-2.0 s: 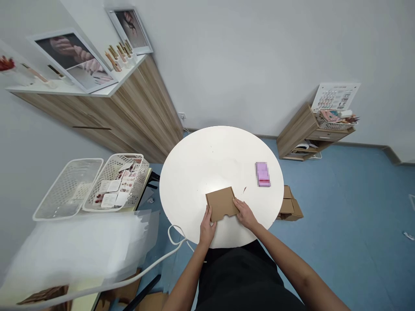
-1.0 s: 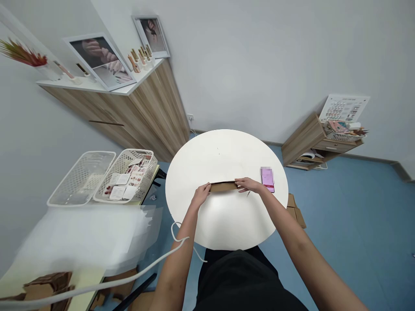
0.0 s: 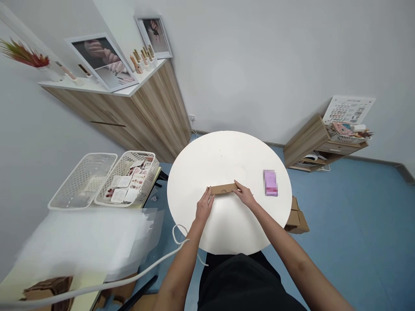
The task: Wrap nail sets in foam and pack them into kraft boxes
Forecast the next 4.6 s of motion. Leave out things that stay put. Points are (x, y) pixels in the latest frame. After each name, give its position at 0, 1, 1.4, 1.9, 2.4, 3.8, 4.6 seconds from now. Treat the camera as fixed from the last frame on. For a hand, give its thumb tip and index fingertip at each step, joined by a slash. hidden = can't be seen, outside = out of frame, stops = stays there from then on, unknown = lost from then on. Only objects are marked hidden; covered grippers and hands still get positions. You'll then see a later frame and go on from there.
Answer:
folded kraft box: (223, 189) (270, 207) (321, 221) (304, 216) (292, 213) hidden hidden
left hand: (214, 196)/(212, 187) (260, 213)/(251, 201) (314, 231)/(303, 218) unknown
right hand: (233, 190)/(234, 181) (289, 213)/(284, 206) (342, 227)/(333, 221) unknown

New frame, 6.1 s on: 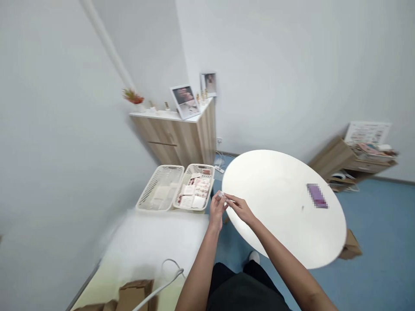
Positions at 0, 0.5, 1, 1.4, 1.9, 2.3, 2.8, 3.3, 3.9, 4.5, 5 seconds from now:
clear hinged plastic case: (222, 198) (283, 203) (280, 203) (273, 205) stops
card of press-on nails: hidden hidden hidden hidden hidden hidden hidden (200, 174) (228, 190) (268, 204) (270, 204)
left hand: (224, 197)/(221, 192) (283, 199)/(276, 197) (269, 200)/(272, 203) (264, 205)/(261, 204) (230, 200)/(229, 196) (204, 205)/(196, 199) (203, 208)/(197, 200) (203, 209)/(196, 201) (227, 198)/(223, 184) (264, 211)/(263, 201) (266, 212)/(264, 199)
right hand: (227, 201)/(223, 195) (292, 202)/(281, 197) (293, 200)/(288, 204) (286, 205)/(283, 206) (260, 193)/(257, 191) (217, 189)/(215, 186) (201, 179)/(198, 178) (200, 172)/(199, 175) (228, 184)/(228, 187) (288, 207)/(285, 209) (287, 211)/(284, 210)

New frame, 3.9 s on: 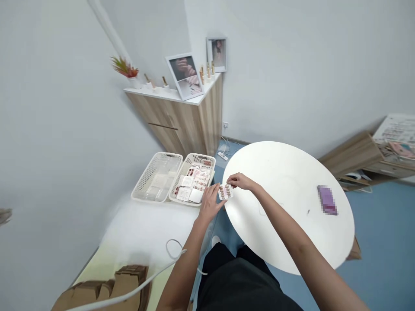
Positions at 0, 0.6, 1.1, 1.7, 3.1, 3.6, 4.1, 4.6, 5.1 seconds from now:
clear hinged plastic case: (268, 209) (268, 209) (274, 207) (273, 206) (273, 206) (274, 197) (275, 183) stops
card of press-on nails: (226, 192) (266, 206) (267, 206) (267, 207) hidden hidden (275, 183) stops
left hand: (225, 199)/(221, 183) (264, 211)/(264, 201) (266, 212)/(265, 198) (264, 215)/(265, 198) (267, 222)/(272, 210) (270, 219)/(262, 199) (271, 222)/(262, 201) (257, 216)/(257, 209) (187, 252)/(184, 241)
right hand: (228, 184)/(227, 186) (290, 211)/(287, 212) (288, 214)/(286, 212) (282, 208)/(280, 206) (276, 222)/(270, 210) (274, 204)/(275, 191) (276, 189)/(276, 178) (259, 202)/(255, 192) (206, 233)/(200, 226)

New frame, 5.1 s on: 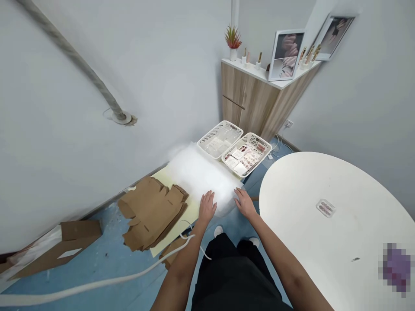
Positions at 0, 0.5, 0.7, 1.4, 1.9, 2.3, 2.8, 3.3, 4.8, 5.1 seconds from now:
clear hinged plastic case: (326, 208) (326, 208) (326, 208) (326, 208) (326, 208) (326, 208) (326, 208) (325, 203) (313, 228) (313, 228)
white foam sheet: (204, 179) (204, 179) (202, 177) (277, 209) (285, 213) (279, 205) (276, 199) (271, 202) (271, 202) (276, 210)
left hand: (215, 202)/(216, 193) (210, 196)/(214, 195) (218, 203)/(223, 202) (295, 241)/(299, 243) (304, 258)/(306, 238) (292, 223)/(296, 215) (293, 234)/(291, 212) unknown
right hand: (235, 198)/(232, 190) (224, 196)/(219, 185) (235, 195)/(226, 185) (324, 244)/(314, 234) (325, 258)/(319, 246) (308, 251)/(305, 240) (318, 220)/(321, 212) (321, 209)/(328, 200) (288, 239)/(292, 228) (294, 250)/(298, 239)

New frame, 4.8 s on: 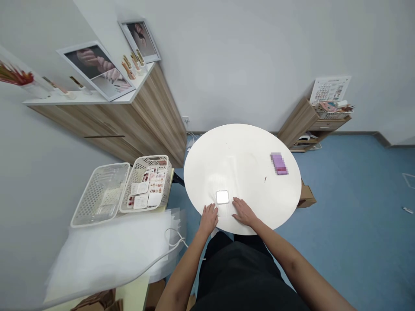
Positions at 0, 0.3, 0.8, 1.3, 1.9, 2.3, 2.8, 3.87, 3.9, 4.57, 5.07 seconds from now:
left hand: (215, 216)/(219, 210) (220, 213)/(224, 212) (220, 204)/(221, 205) (218, 200)/(219, 195) (224, 204)/(229, 194) (226, 209)/(229, 202) (223, 196)/(223, 194) (231, 211)/(233, 198) (230, 211)/(232, 198) (220, 209)/(220, 200) (218, 199)/(220, 199)
right hand: (233, 213)/(231, 202) (241, 216)/(238, 205) (237, 199)/(238, 203) (237, 195)/(239, 199) (234, 204)/(228, 195) (236, 204)/(233, 203) (233, 194)/(230, 191) (237, 197)/(236, 196) (236, 197)/(235, 196) (233, 200)/(228, 193) (229, 202)/(225, 194)

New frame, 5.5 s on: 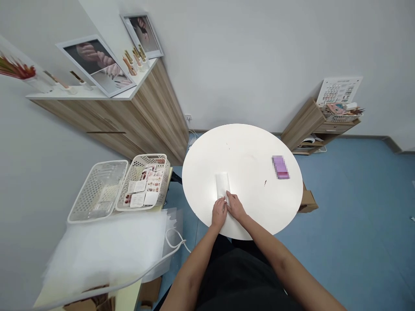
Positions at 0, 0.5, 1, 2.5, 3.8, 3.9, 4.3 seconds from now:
white foam sheet: (222, 188) (223, 187) (224, 187) (227, 170) (230, 181) stops
left hand: (225, 205)/(229, 203) (223, 209)/(228, 202) (222, 199)/(226, 194) (225, 182)/(225, 171) outside outside outside
right hand: (228, 204)/(225, 191) (229, 197)/(223, 192) (235, 197)/(227, 189) (232, 182)/(227, 173) (138, 303)/(119, 306) outside outside

